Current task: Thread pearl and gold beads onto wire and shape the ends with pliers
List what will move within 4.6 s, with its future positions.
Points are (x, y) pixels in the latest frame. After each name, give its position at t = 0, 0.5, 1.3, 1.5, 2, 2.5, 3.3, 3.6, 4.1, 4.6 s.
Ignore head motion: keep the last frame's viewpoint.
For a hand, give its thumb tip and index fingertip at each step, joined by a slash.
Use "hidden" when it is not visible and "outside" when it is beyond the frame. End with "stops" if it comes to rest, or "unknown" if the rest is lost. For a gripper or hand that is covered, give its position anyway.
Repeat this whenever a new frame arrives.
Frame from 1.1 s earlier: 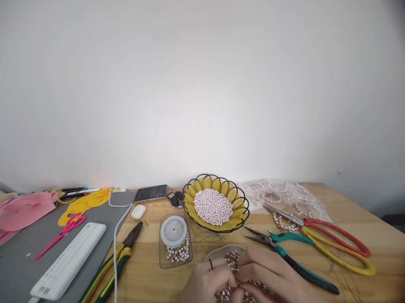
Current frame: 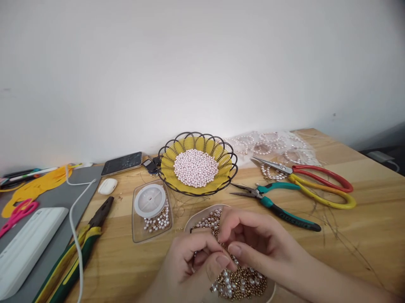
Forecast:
thin gold wire: (226, 247) (227, 243) (233, 241) (234, 240) (236, 242) (240, 247) (231, 248) (224, 249) (230, 249) (230, 249)
left hand: (227, 258)/(234, 277) (227, 255)/(226, 270) (238, 263)/(236, 267) (240, 266)/(236, 267) (252, 286)/(239, 271) (245, 273)/(230, 265) (227, 261)/(230, 271) (225, 249)/(225, 267) (228, 254)/(228, 267) (226, 257)/(228, 272)
right hand: (227, 245)/(224, 248) (228, 234)/(223, 240) (229, 239)/(237, 248) (232, 242)/(240, 252) (237, 239)/(244, 253) (242, 241)/(246, 254) (228, 241)/(233, 253) (224, 243)/(218, 245) (235, 229)/(221, 232) (231, 235)/(229, 256)

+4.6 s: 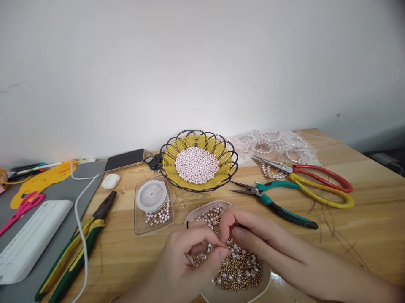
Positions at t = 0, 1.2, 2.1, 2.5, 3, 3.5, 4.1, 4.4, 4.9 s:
thin gold wire: (228, 242) (235, 258) (235, 254) (236, 254) (238, 249) (235, 250) (235, 249) (233, 248) (231, 249)
left hand: (224, 249)/(225, 263) (236, 261)/(233, 266) (232, 262)/(232, 265) (235, 268)/(235, 265) (230, 264)/(233, 261) (226, 255)/(235, 258) (225, 256)/(232, 260) (223, 252)/(231, 260) (219, 248)/(224, 256)
right hand: (229, 228)/(227, 248) (238, 252)/(240, 265) (232, 247)/(243, 257) (231, 249)/(244, 255) (234, 245)/(248, 253) (235, 245)/(247, 256) (234, 249)/(247, 253) (234, 253)/(244, 254) (233, 253)/(241, 254)

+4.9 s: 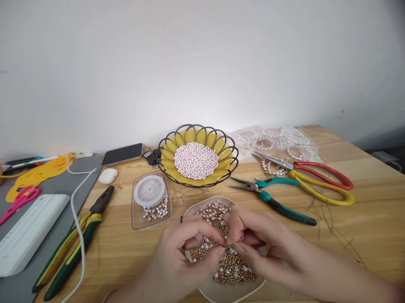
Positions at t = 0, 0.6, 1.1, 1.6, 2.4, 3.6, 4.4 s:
thin gold wire: (229, 245) (230, 243) (231, 238) (231, 243) (230, 244) (225, 242) (224, 237)
left hand: (217, 244)/(221, 252) (228, 244)/(224, 257) (221, 241)/(223, 250) (222, 244)/(223, 252) (221, 246)/(224, 252) (215, 237)/(220, 249) (211, 235)/(219, 249)
right hand: (231, 248)/(239, 250) (231, 248)/(242, 250) (232, 235)/(240, 245) (237, 241)/(244, 254) (237, 239)/(240, 253) (233, 233)/(236, 255) (232, 237)/(225, 243)

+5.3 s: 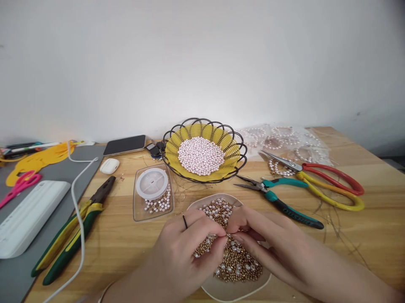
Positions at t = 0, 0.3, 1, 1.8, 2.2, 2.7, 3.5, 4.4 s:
thin gold wire: (230, 234) (230, 235) (229, 236) (230, 237) (230, 238) (232, 240) stops
left hand: (217, 232)/(225, 244) (218, 233)/(224, 245) (216, 233)/(225, 245) (218, 233)/(226, 248) (218, 234)/(225, 249) (217, 235)/(226, 251) (217, 237)/(226, 254) (217, 239)/(225, 255)
right hand: (238, 232)/(235, 244) (235, 229)/(237, 241) (234, 231)/(235, 244) (233, 233)/(237, 247) (234, 234)/(236, 247) (235, 236)/(236, 248) (239, 238)/(240, 250) (235, 242)/(238, 253)

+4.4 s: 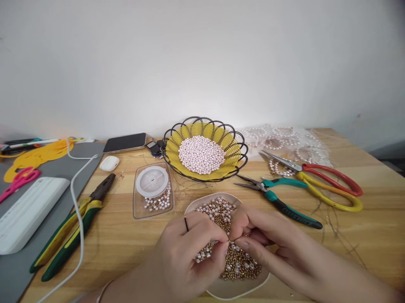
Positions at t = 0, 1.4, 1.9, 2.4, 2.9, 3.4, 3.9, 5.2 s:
right hand: (235, 240)/(238, 251) (236, 234)/(237, 247) (234, 235)/(232, 246) (231, 234)/(235, 248) (228, 232)/(234, 247) (230, 233)/(233, 247) (228, 231)/(232, 247) (234, 241)/(234, 254)

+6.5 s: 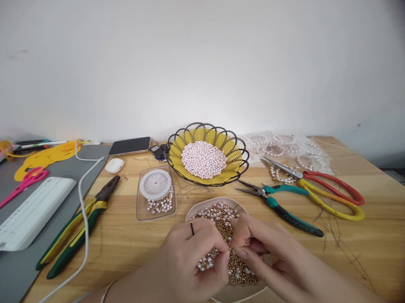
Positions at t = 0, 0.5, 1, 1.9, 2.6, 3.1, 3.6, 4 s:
right hand: (236, 246)/(244, 263) (237, 249)/(245, 264) (234, 247)/(240, 262) (235, 246)/(238, 261) (234, 242)/(235, 258) (237, 244)/(239, 260) (236, 245)/(240, 264) (237, 248)/(241, 264)

